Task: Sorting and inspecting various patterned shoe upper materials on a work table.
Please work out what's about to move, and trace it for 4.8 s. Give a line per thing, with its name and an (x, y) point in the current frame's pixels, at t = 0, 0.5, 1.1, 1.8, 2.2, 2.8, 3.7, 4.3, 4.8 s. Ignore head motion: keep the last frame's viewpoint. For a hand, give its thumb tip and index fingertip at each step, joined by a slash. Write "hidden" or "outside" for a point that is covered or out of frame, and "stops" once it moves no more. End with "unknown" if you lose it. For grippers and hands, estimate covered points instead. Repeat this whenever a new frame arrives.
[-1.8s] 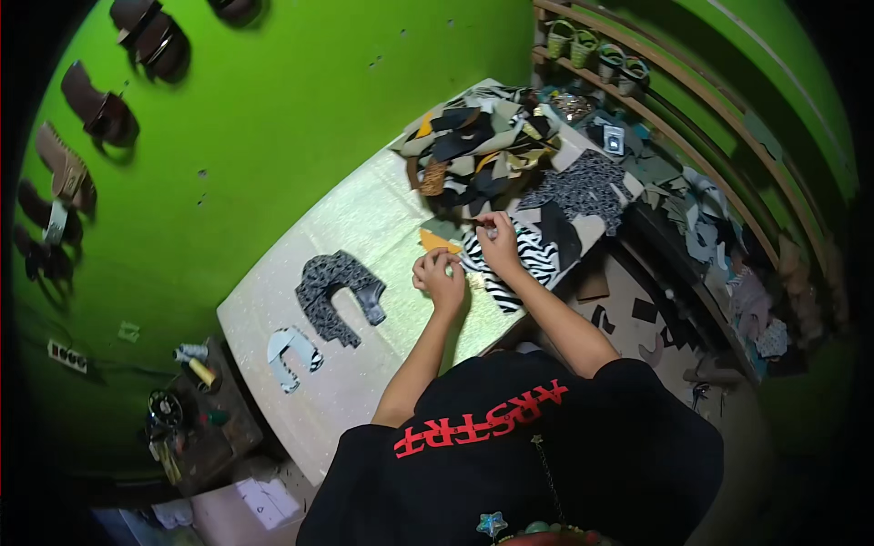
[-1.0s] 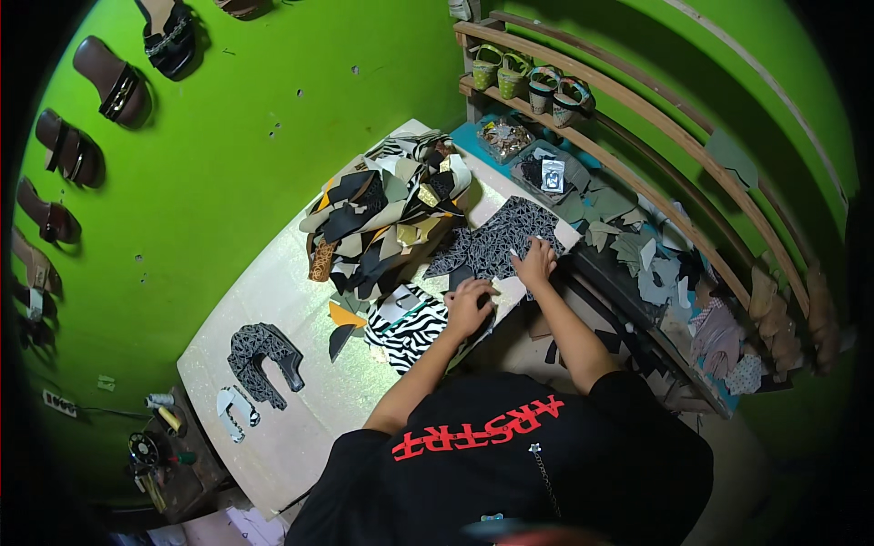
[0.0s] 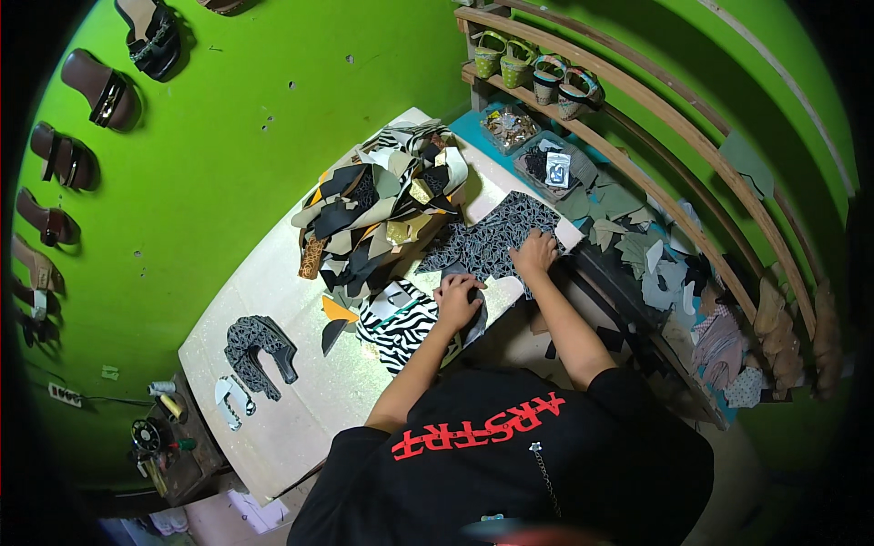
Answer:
black and grey patterned U-shaped shoe upper: (508, 227) (508, 227) (510, 225) (513, 226) (508, 225) (496, 213) (372, 310) (279, 339) (253, 337)
left hand: (480, 305)/(481, 290) (480, 300)/(481, 289) (481, 296)/(481, 285) (490, 243)/(479, 217) (482, 236)/(474, 215) (470, 218)/(449, 195) (357, 341)/(345, 320) (278, 385)/(271, 374) (255, 378)/(251, 371)
right hand: (514, 252)/(535, 237) (514, 252)/(540, 233) (517, 243)/(534, 228) (526, 229)/(524, 225) (525, 232)/(528, 226) (536, 231)/(546, 226) (392, 304)/(386, 296) (310, 339)/(310, 327) (280, 329)/(282, 321)

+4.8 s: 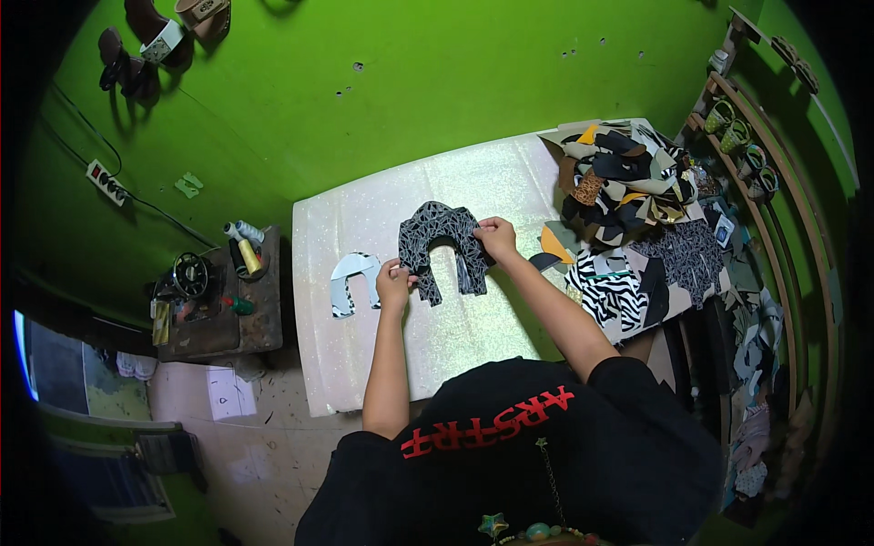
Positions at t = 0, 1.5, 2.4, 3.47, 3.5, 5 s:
small black and grey patterned toe piece: hidden hidden (647, 249) (665, 261) (666, 261) (432, 227)
left hand: (405, 270)/(401, 261) (601, 285)/(605, 278) (622, 262)/(625, 249) (654, 266)/(651, 272) (656, 272)/(652, 277) (411, 249)/(405, 242)
right hand: (473, 234)/(477, 228) (645, 288)/(647, 287) (654, 283)/(657, 275) (660, 266)/(663, 263) (660, 266)/(664, 263) (460, 228)/(463, 222)

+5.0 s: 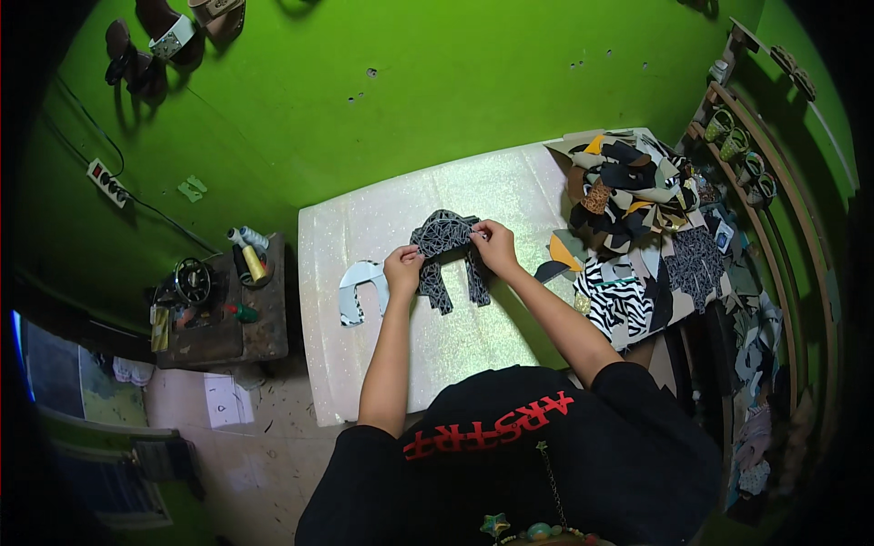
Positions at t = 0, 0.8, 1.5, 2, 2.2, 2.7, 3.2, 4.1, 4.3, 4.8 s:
black and grey patterned U-shaped shoe upper: (692, 251) (692, 251) (692, 251) (692, 251) (692, 251) (692, 251) (691, 250) (702, 252) (703, 258) (651, 243)
left hand: (423, 257)/(416, 250) (420, 249)/(421, 245) (492, 283)/(491, 271) (597, 289)/(598, 284) (628, 289)/(630, 285) (661, 298)/(665, 288) (663, 283)/(667, 270) (688, 257)/(687, 251) (703, 262)/(702, 256) (648, 250)/(645, 250)
right hand: (472, 236)/(475, 230) (473, 233)/(480, 228) (526, 270)/(526, 272) (631, 276)/(631, 276) (664, 285)/(662, 285) (675, 278)/(681, 270) (664, 265)/(679, 251) (690, 278)/(696, 271) (710, 282)/(720, 274) (656, 271)/(656, 277)

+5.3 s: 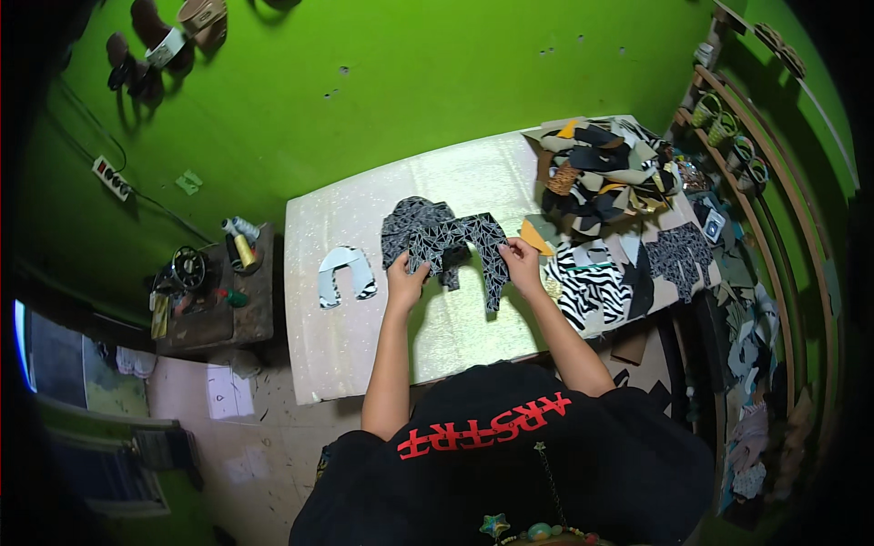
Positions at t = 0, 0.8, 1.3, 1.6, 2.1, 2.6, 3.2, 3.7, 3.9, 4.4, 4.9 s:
black and grey patterned U-shaped shoe upper: (462, 231) (423, 223) stops
small black and grey patterned toe piece: (631, 247) (631, 247) (631, 247) (631, 247) (631, 247) (631, 247) (631, 247) (631, 250) (640, 254) (622, 250) (538, 256)
left hand: (428, 264)/(422, 254) (394, 255)/(384, 244) (420, 260)/(418, 240) (420, 258)/(418, 235) (429, 265)/(423, 244) (503, 262)/(512, 257) (614, 272)/(617, 267) (630, 262)/(625, 241) (634, 252)/(617, 227) (609, 251)/(595, 237) (512, 259)/(513, 257)
right hand: (499, 246)/(499, 245) (456, 235)/(464, 233) (437, 243)/(426, 215) (438, 238)/(429, 211) (441, 250)/(434, 220) (528, 269)/(535, 246) (626, 266)/(641, 261) (630, 260)/(635, 260) (640, 269)/(645, 266) (632, 285)/(634, 278) (567, 279)/(562, 273)

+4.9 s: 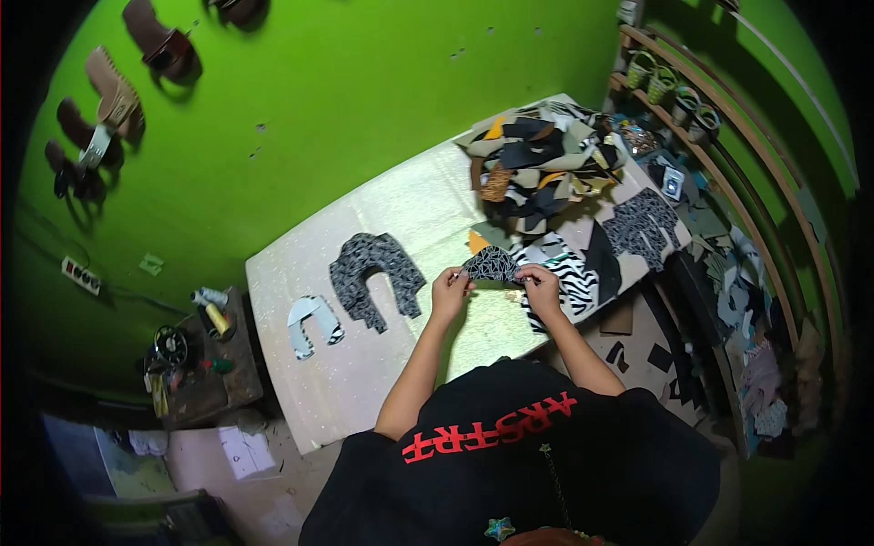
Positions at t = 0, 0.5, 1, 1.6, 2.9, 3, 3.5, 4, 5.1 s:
small black and grey patterned toe piece: (490, 265) (375, 266) (362, 254) (366, 255) (372, 251) stops
black curved leather piece: (601, 255) (601, 255) (601, 255) (601, 255) (601, 255) (601, 255) (601, 248) (593, 235) (598, 225)
left hand: (466, 273)/(467, 271) (366, 289)/(365, 286) (347, 279)/(344, 278) (352, 279)/(347, 281) (477, 281)/(481, 278) (497, 277)/(499, 273) (584, 262)/(586, 246) (586, 257)/(578, 235) (568, 208)/(564, 188)
right hand: (527, 280)/(519, 276) (408, 266)/(407, 259) (386, 251)/(391, 244) (390, 253)/(398, 243) (547, 270)/(544, 268) (570, 266)/(569, 264) (595, 277)/(614, 259) (599, 251)/(607, 241) (584, 130)/(588, 122)

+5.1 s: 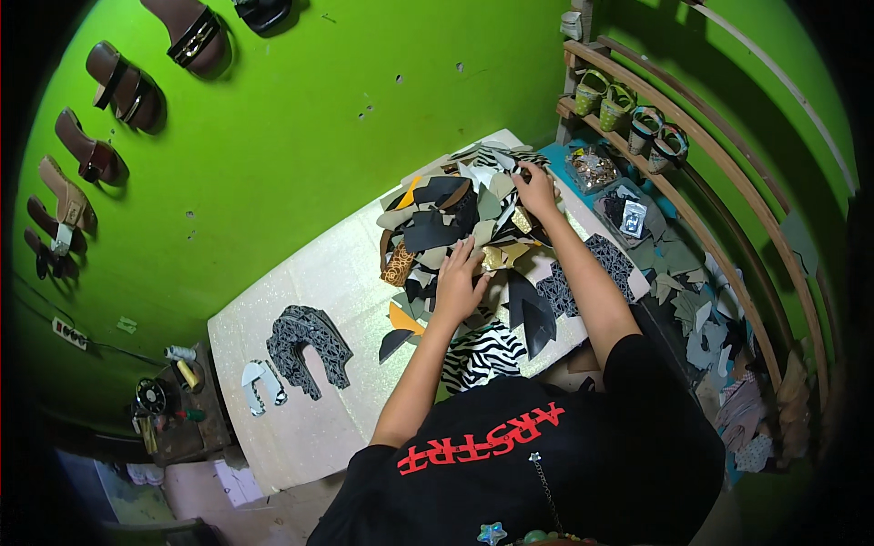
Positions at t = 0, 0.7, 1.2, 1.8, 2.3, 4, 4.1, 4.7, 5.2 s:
zebra-striped shoe upper: (498, 161) (487, 155) (479, 325) (470, 348) (480, 343) stops
left hand: (487, 279)/(482, 255) (473, 268)/(464, 246) (446, 307)/(447, 295) (446, 352)/(442, 347) (420, 338)/(410, 328) (475, 265)/(478, 255) (475, 270)/(478, 260) (480, 287)/(476, 262) (477, 295)/(470, 269)
right hand: (514, 178)/(521, 167) (520, 177)/(524, 161) (490, 296)/(479, 286) (493, 336)/(497, 320) (502, 318)/(503, 305) (518, 157)/(516, 148) (502, 165)/(518, 150) (476, 197)/(484, 174) (459, 221)/(456, 199)

